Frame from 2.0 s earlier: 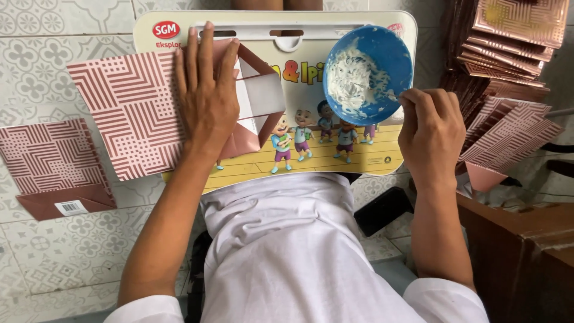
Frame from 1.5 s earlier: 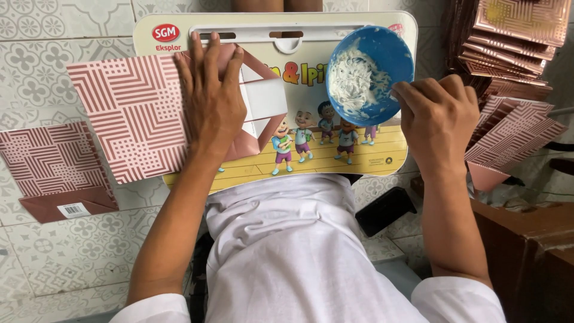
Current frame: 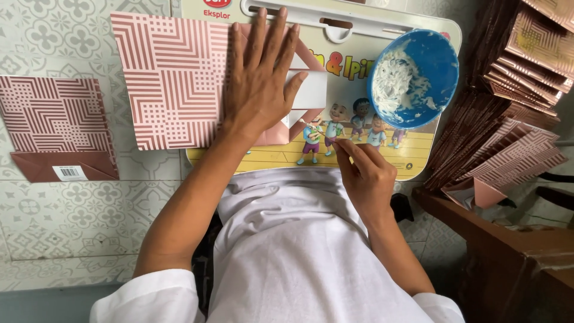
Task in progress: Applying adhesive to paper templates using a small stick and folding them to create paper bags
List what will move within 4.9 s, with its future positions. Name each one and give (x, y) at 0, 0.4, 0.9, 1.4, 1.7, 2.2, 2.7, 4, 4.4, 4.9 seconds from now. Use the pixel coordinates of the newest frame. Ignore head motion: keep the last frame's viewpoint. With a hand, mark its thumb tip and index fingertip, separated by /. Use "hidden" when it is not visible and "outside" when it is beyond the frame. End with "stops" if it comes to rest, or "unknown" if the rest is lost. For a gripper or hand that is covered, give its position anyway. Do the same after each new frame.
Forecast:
small thin glue stick: (330, 137) (330, 136) (325, 136) (324, 139) (333, 135) (333, 134) (336, 134) (326, 142) stops

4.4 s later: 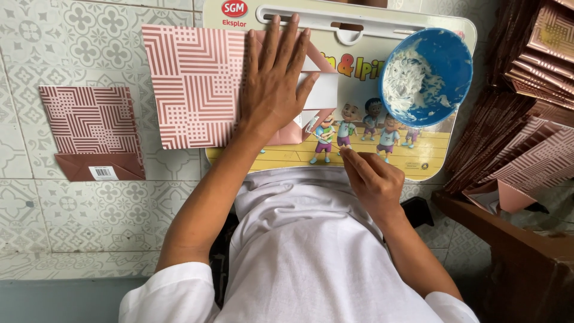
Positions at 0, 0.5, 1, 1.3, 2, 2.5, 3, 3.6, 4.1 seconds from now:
small thin glue stick: (335, 145) (337, 142) (347, 132) (350, 131) (344, 136) (341, 138) (334, 147) (333, 148) (348, 139)
right hand: (344, 154)/(346, 148) (344, 149)/(347, 142) (355, 142)/(355, 135) (358, 142)/(357, 136) (351, 144)/(353, 138) (348, 146)/(350, 141) (345, 151)/(343, 147) (344, 151)/(342, 149) (358, 146)/(358, 142)

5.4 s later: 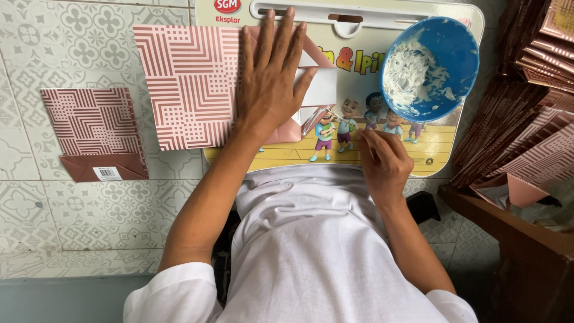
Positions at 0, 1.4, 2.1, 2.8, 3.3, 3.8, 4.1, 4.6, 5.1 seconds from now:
small thin glue stick: (353, 127) (351, 129) (353, 126) (353, 126) (350, 129) (343, 131) (343, 133) (333, 139) (335, 137)
right hand: (360, 135)/(362, 131) (357, 136)/(359, 133) (362, 134)/(364, 132) (361, 135)/(363, 132) (358, 135)/(360, 133) (352, 138)/(353, 135) (351, 136)/(352, 135) (342, 144)/(342, 142) (341, 141)/(344, 138)

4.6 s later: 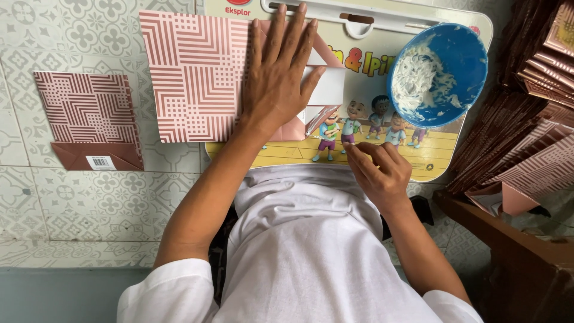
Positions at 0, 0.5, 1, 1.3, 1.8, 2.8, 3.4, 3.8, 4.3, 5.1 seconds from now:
small thin glue stick: (338, 140) (340, 138) (343, 134) (343, 138) (348, 130) (351, 128) (356, 100) outside hidden hidden
left hand: (326, 67)/(314, 18) (327, 66)/(314, 18) (325, 67)/(314, 17) (325, 67)/(314, 17) (325, 67)/(315, 18) (326, 66)/(314, 16) (323, 65)/(311, 18) (304, 69)/(311, 29) (309, 68)/(312, 37) (319, 70)/(317, 30)
right hand: (347, 146)/(348, 144) (346, 142)/(350, 139) (350, 142)/(353, 139) (351, 145)/(352, 140) (356, 138)/(358, 135) (359, 133)/(360, 133) (369, 114)/(369, 104) outside (249, 43)/(247, 35) (215, 80)/(229, 91)

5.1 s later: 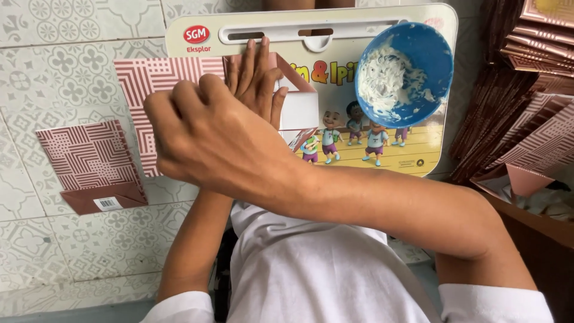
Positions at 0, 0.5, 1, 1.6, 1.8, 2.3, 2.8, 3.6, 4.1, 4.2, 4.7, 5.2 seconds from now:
pink patterned paper bag: (218, 112) (213, 115) (218, 113) (219, 114) (220, 115) (220, 106) (217, 92) (228, 97) (225, 100) stops
small thin glue stick: hidden (264, 90) (416, 83) (406, 90) (417, 90) (417, 96) (364, 155) (311, 157) (315, 156) stops
left hand: (284, 90)/(274, 54) (264, 84)/(274, 76) (268, 82)/(274, 79) (262, 79)/(269, 79) (262, 82)/(264, 75) (279, 90)/(279, 91) (273, 119)/(275, 123) (264, 122)/(277, 129) (257, 120)/(272, 105) (261, 123)/(273, 109) (264, 123)/(270, 103) (264, 123)/(271, 101)
right hand: (167, 129)/(184, 136) (295, 89)/(283, 89) (429, 85)/(432, 85) (422, 90)/(421, 91) (431, 90)/(430, 90) (429, 98)/(429, 98) (377, 156)/(374, 152) (329, 158)/(322, 156) stops

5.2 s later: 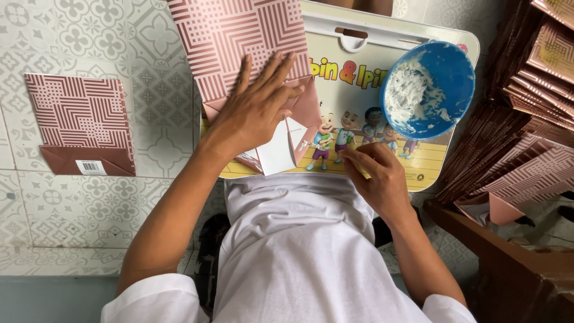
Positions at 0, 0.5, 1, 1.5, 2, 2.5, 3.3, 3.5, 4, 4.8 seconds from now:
pink patterned paper bag: (250, 77) (253, 71) (281, 58) (281, 56) (293, 39) (293, 45) stops
small thin glue stick: (332, 150) (354, 159) (442, 97) (440, 93) (433, 108) (362, 140) (355, 131) (355, 136) (354, 131) (353, 128)
left hand: (287, 111)/(299, 90) (290, 110)/(302, 88) (313, 103)/(326, 85) (314, 103)/(327, 84) (320, 92)/(329, 77) (319, 104)/(336, 73) (316, 110)/(334, 72) stops
right hand: (343, 159)/(341, 151) (366, 165)/(366, 161) (453, 103)/(453, 105) (450, 98)/(448, 100) (446, 117)/(445, 115) (372, 152)/(372, 146) (369, 141)/(368, 135) (365, 145)/(363, 140) (369, 144)/(367, 137) (366, 142)/(364, 133)

